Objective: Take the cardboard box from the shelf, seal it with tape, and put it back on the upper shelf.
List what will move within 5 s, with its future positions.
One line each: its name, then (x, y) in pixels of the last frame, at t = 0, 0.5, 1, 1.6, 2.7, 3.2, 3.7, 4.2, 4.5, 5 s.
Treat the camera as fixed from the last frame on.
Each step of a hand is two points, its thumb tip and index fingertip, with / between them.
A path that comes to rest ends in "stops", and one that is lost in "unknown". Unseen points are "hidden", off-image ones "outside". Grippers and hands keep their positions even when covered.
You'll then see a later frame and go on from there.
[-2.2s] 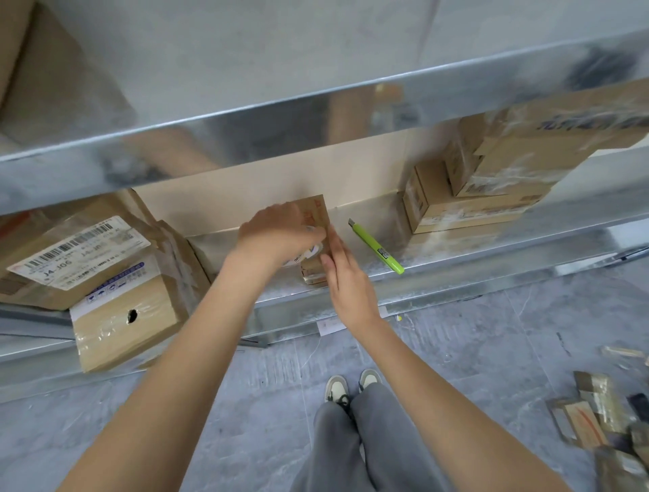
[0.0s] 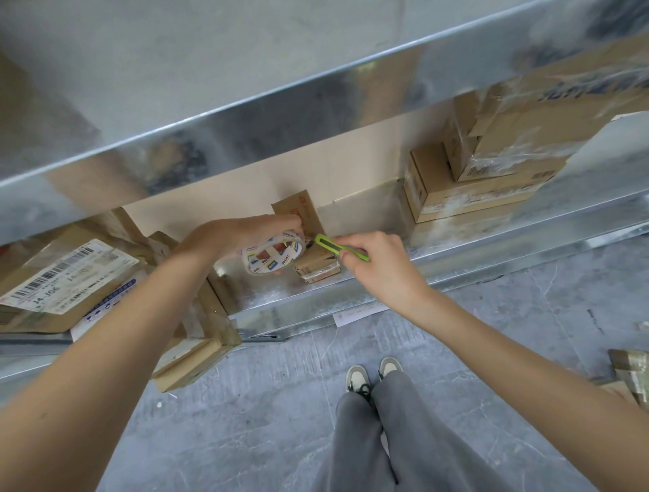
roll of clear tape: (273, 253) (273, 253) (273, 253) (259, 262) (263, 289) (265, 287) (265, 274) (269, 278) (272, 276) (230, 263)
green utility knife: (341, 248) (335, 251) (374, 244) (371, 239) (342, 253) stops
right hand: (346, 249)/(325, 237) (341, 249)/(324, 236) (378, 243)/(363, 227) (324, 249)/(345, 221) (276, 252)/(268, 249) (285, 258)/(278, 260) (289, 262)/(280, 255) (283, 257)/(284, 261) (285, 254)/(292, 244) (307, 259)/(316, 208)

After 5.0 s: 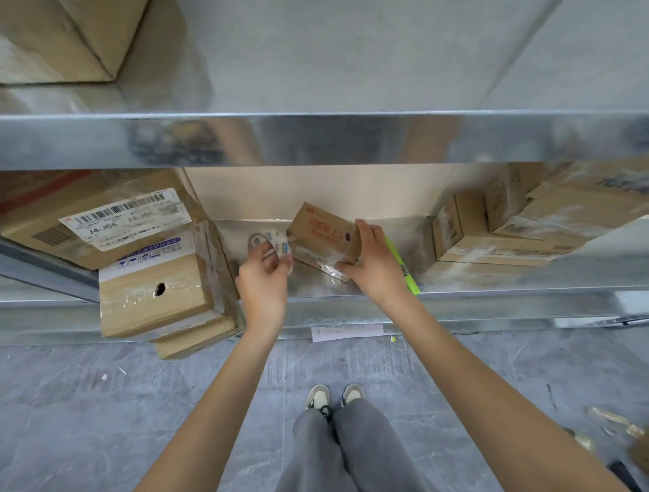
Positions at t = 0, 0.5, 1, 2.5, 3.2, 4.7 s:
small cardboard box with red lettering: (324, 241) (347, 254) (347, 252) (332, 261) (340, 256) (338, 259)
roll of clear tape: (270, 249) (269, 234) (262, 244) stops
left hand: (286, 254)/(274, 243) (285, 236)/(285, 244) (328, 221)/(325, 201) (316, 242)/(306, 231) (301, 226)/(290, 225) (321, 241)/(319, 237)
right hand: (336, 266)/(357, 221) (370, 270)/(373, 216) (362, 271)/(373, 211) (334, 259)/(347, 228) (361, 253)/(371, 236) (349, 240)/(356, 214)

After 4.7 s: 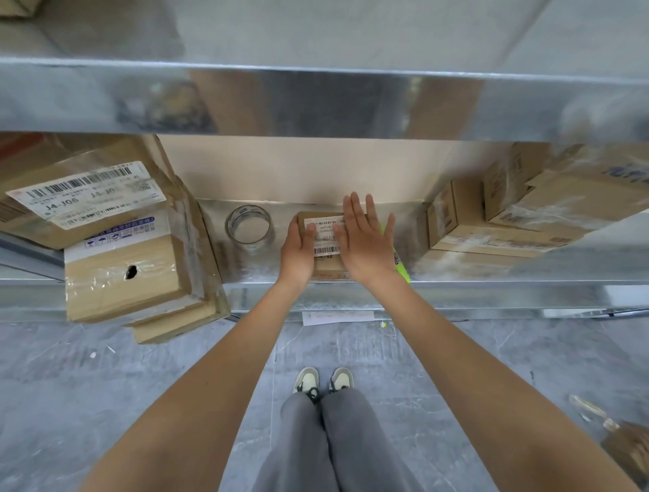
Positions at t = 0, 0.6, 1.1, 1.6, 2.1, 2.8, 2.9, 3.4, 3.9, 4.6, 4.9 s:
small cardboard box with red lettering: (328, 244) (333, 246) (352, 259) (338, 309) outside outside stops
cardboard box with red stripe and white label: (81, 188) (81, 188) (81, 188) (81, 188) (81, 188) (81, 188) (81, 188) (72, 177) (69, 181) (113, 191) (210, 200)
left hand: (310, 225)/(308, 220) (293, 238)/(299, 237) (288, 244)/(303, 231) (122, 239)/(178, 192) unknown
right hand: (340, 224)/(348, 197) (368, 241)/(363, 232) (391, 260)/(412, 224) (500, 328)/(469, 180) unknown

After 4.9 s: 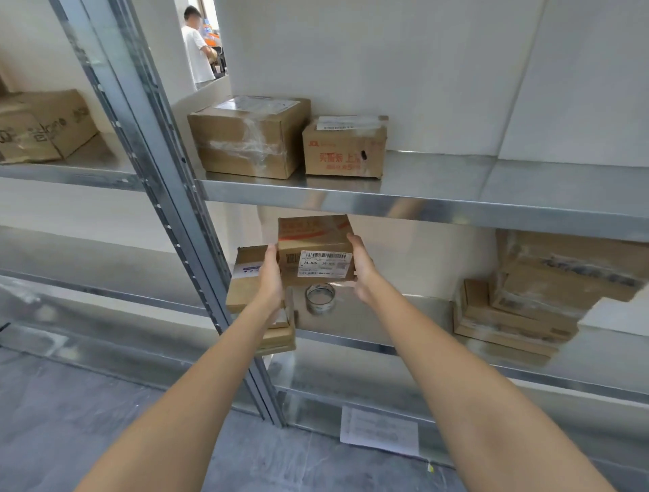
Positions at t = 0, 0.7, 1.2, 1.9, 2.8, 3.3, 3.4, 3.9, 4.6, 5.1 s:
roll of clear tape: (320, 297) (320, 297) (320, 297) (320, 297) (372, 280) (382, 296) (382, 298) (388, 301) (384, 330) (389, 328)
cardboard box with red stripe and white label: (315, 251) (379, 292) (375, 300) (382, 300) (381, 305) (374, 303) stops
left hand: (274, 247)/(297, 248) (350, 280)/(357, 288) (351, 282)/(352, 287) (340, 288)/(344, 294) (378, 268)/(376, 279) (376, 293)/(381, 300) (377, 296)/(383, 302) (391, 301)/(397, 312) (387, 317)/(391, 337) (389, 311)/(398, 329)
right hand: (347, 233)/(334, 244) (406, 266)/(396, 282) (393, 287)/(398, 297) (401, 287)/(402, 297) (393, 290)/(398, 308) (388, 277)/(386, 279) (390, 284)/(389, 282) (397, 280)/(397, 280) (403, 268)/(402, 267) (402, 265)/(401, 264)

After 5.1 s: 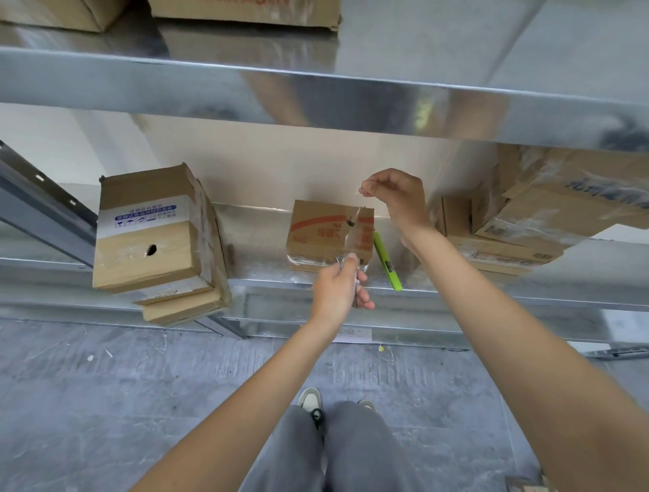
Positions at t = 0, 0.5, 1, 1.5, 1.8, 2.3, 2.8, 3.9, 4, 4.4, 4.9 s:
roll of clear tape: (351, 280) (353, 277) (347, 278) (343, 284) (342, 286) (342, 288) (335, 286) (319, 243) (325, 240) (352, 237) (307, 237)
cardboard box with red stripe and white label: (331, 235) (331, 235) (332, 235) (330, 236) (331, 235) (329, 235) (335, 233) (320, 226) (321, 229) (334, 238) (328, 244)
left hand: (350, 256)/(363, 281) (349, 254)/(361, 272) (351, 258)/(330, 247) (351, 261)/(332, 226) (349, 262)/(332, 227) (349, 261)/(331, 227) (346, 261)/(334, 227) (321, 251)/(307, 231) (314, 246)/(318, 235) (332, 239)/(331, 233) (278, 241)/(282, 229)
right hand: (366, 189)/(366, 188) (357, 198)/(358, 198) (359, 214)/(361, 213) (361, 210)/(349, 204) (351, 211)/(345, 211) (351, 217)/(350, 197) (360, 258)/(347, 229) (329, 258)/(355, 230) (330, 257)/(350, 240) (337, 256)/(350, 240) (341, 254)/(360, 233)

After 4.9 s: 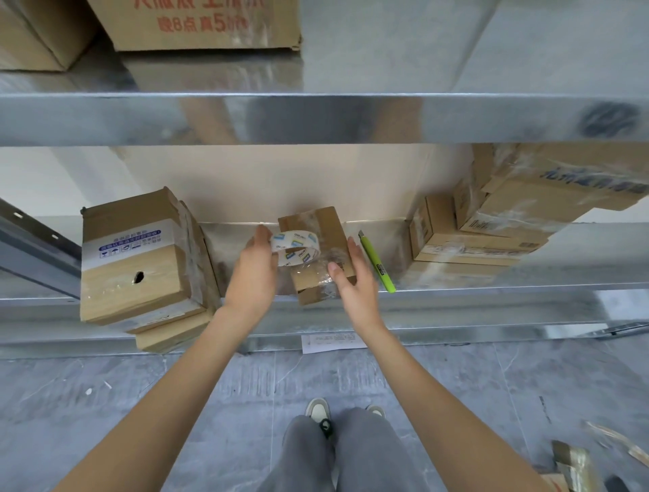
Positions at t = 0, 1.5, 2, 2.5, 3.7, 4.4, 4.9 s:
roll of clear tape: (295, 249) (264, 272) (275, 266) (286, 235) (269, 244) (274, 250) (335, 233)
cardboard box with red stripe and white label: (317, 254) (314, 250) (322, 244) (300, 243) (321, 249) (327, 243) (321, 239)
left hand: (267, 255)/(270, 243) (246, 280)/(252, 273) (269, 276)/(267, 283) (290, 240)/(295, 247) (245, 254)/(255, 238) (261, 252)/(251, 235) (317, 235)/(304, 232)
right hand: (331, 262)/(349, 239) (291, 276)/(319, 240) (298, 280)/(340, 233) (299, 265)/(322, 241) (329, 258)/(346, 231) (289, 268)/(319, 229) (323, 256)/(337, 238)

